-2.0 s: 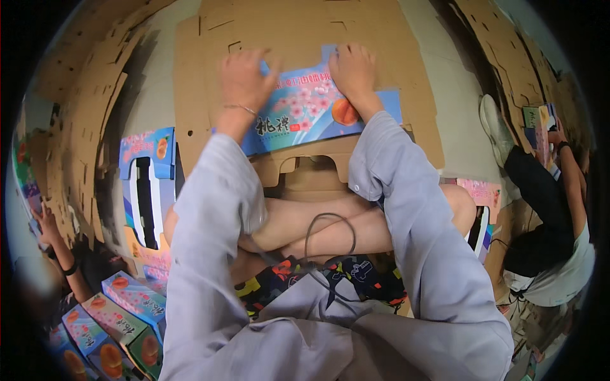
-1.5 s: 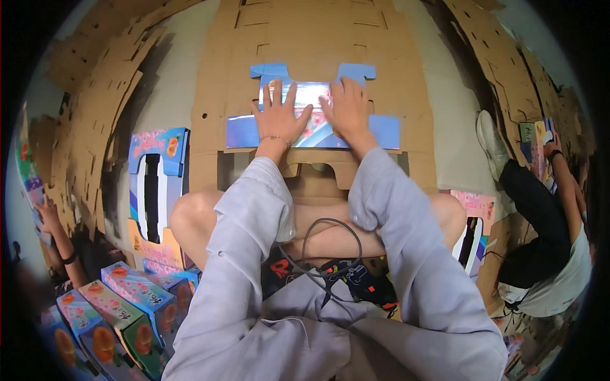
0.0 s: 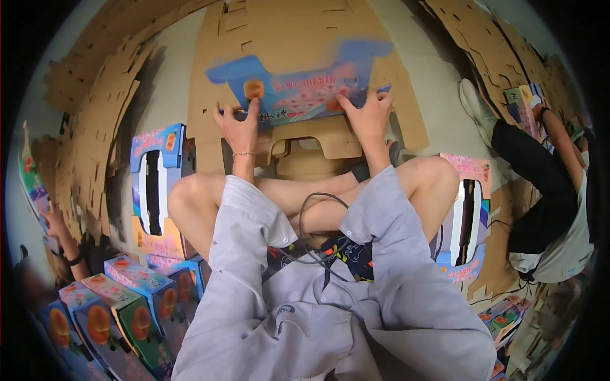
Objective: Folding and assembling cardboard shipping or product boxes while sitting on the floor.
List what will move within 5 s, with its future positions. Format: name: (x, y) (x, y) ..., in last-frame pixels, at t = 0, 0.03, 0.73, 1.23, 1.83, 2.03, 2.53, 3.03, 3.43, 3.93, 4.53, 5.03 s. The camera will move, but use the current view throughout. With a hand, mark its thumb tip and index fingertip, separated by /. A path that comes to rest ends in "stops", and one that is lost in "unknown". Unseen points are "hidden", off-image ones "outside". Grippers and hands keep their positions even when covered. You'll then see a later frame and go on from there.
cardboard peach box blank with blue printed end: (303, 84) (303, 86) (302, 95) (300, 94) (303, 93) (302, 94) (304, 89) (304, 95) (298, 76) (306, 98) (301, 98) (305, 115)
left hand: (255, 100)/(239, 104) (252, 100)/(244, 103) (237, 92)/(258, 92) (250, 85)/(261, 91) (262, 90)/(247, 96) (260, 91)/(240, 89) (268, 88)/(253, 83) (276, 90)/(255, 85) (295, 97)/(269, 67) (297, 133)/(288, 97) (292, 131)/(288, 92) (287, 136)/(294, 112)
right hand: (342, 97)/(368, 84) (341, 97)/(365, 85) (367, 84)/(351, 95) (352, 81)/(346, 82) (345, 87)/(351, 87) (347, 84)/(358, 77) (349, 86)/(354, 78) (348, 89)/(351, 80) (332, 81)/(347, 60) (335, 132)/(336, 93) (338, 129)/(340, 84) (339, 147)/(333, 105)

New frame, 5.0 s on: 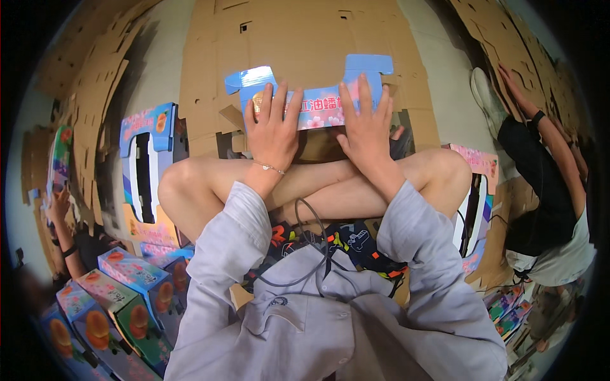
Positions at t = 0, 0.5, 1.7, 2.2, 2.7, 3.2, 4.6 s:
cardboard peach box blank with blue printed end: (309, 93) (309, 93) (299, 54) (305, 57) (304, 53) (305, 47) (319, 15)
left hand: (290, 116)/(298, 91) (290, 119)/(297, 93) (179, 125)/(181, 113) (179, 126)/(182, 109) (186, 99)/(183, 116) (188, 69)/(180, 78) (144, 32)/(176, 6)
right hand: (346, 130)/(343, 85) (352, 116)/(342, 90) (437, 102)/(439, 91) (445, 106)/(440, 103) (434, 56)/(435, 76) (414, 54)/(434, 68) (461, 28)/(434, 18)

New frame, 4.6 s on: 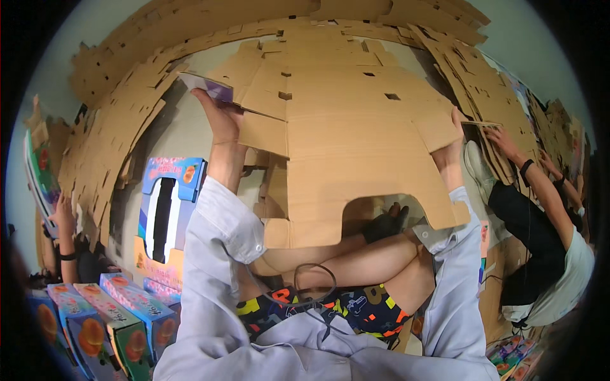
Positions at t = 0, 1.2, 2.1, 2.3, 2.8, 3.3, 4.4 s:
cardboard peach box blank with blue printed end: (338, 103) (323, 121) (328, 121) (325, 115) (321, 120) (316, 119) (313, 126)
left hand: (198, 88)/(225, 70) (258, 140)/(260, 100) (301, 154)/(291, 120) (308, 117)/(285, 109) (289, 105)/(274, 87) (245, 107)/(244, 100) (259, 94)/(252, 87)
right hand: (454, 110)/(432, 103) (407, 140)/(413, 131) (367, 149)/(375, 121) (366, 126)/(380, 122) (356, 116)/(368, 94) (377, 121)/(382, 108) (401, 111)/(387, 120)

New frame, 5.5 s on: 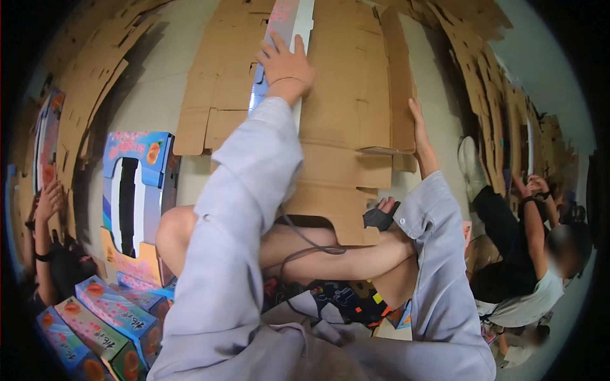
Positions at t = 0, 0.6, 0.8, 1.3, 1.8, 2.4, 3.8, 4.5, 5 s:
cardboard peach box blank with blue printed end: (329, 95) (298, 94) (295, 97) (311, 98) (312, 100) (315, 92) (303, 92) (310, 102) (305, 99)
left hand: (300, 60)/(291, 34) (232, 56)/(228, 40) (230, 56)/(225, 40) (226, 58)/(215, 49) (227, 133)/(232, 75) (284, 97)/(278, 61) (248, 110)/(244, 76) (254, 89)/(224, 77) (226, 103)/(213, 100)
right hand: (412, 100)/(405, 100) (336, 91)/(361, 63) (331, 90)/(351, 60) (422, 159)/(430, 125) (404, 111)/(407, 103) (351, 111)/(372, 86) (355, 114)/(379, 101) stops

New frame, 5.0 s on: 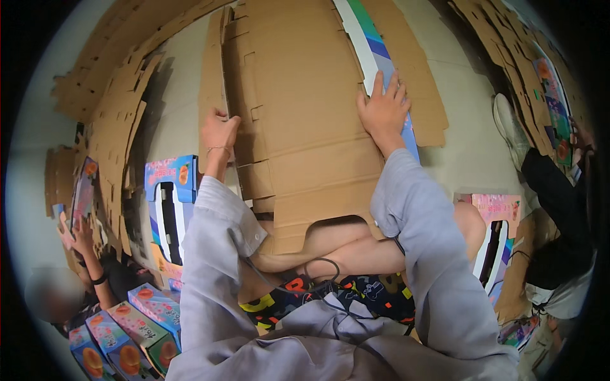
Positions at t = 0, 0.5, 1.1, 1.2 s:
left hand: (235, 119)/(223, 119) (204, 123)/(210, 125) (257, 108)/(232, 107) (258, 109)/(232, 108)

